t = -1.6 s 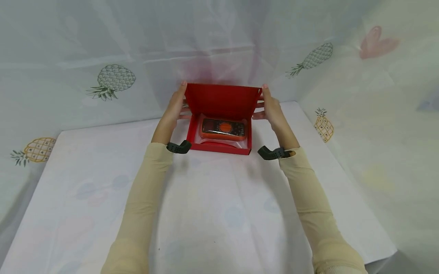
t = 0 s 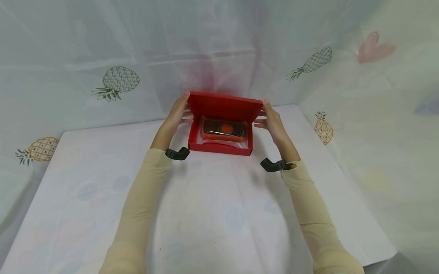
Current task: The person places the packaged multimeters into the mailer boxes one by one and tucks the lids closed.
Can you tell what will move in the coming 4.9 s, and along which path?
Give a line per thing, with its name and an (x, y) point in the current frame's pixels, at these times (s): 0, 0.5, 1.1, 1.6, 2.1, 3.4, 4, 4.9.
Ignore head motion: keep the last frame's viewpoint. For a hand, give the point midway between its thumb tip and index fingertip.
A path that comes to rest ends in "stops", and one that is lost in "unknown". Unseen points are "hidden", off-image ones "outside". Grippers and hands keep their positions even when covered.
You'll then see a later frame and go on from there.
red cardboard mailer box: (223, 124) (222, 126) (222, 130) stops
left hand: (189, 94) (188, 102) (187, 110) (187, 115) (186, 121) (187, 132) (188, 135) (188, 137)
right hand: (261, 101) (261, 109) (261, 117) (260, 123) (259, 128) (257, 138) (255, 145) (255, 145)

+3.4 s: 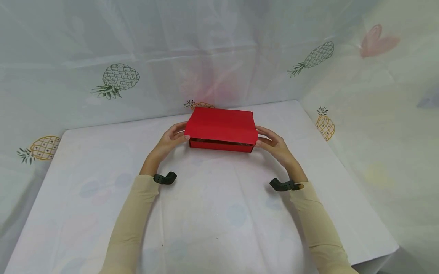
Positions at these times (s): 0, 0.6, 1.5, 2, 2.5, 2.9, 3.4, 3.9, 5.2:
left hand: (187, 129) (188, 132) (189, 134) (189, 138) (189, 139) (188, 142) stops
right hand: (258, 135) (256, 142) (256, 142) (257, 146) (258, 150) (257, 149) (257, 151) (257, 151) (255, 153)

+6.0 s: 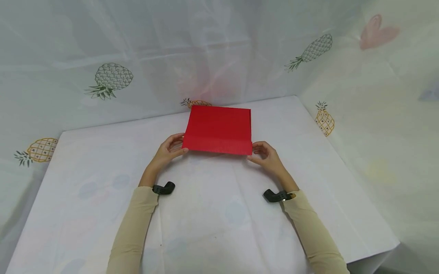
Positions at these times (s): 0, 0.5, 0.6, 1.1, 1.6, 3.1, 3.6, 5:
right hand: (252, 153) (252, 151) (252, 151) (252, 147) (248, 150) (245, 148) stops

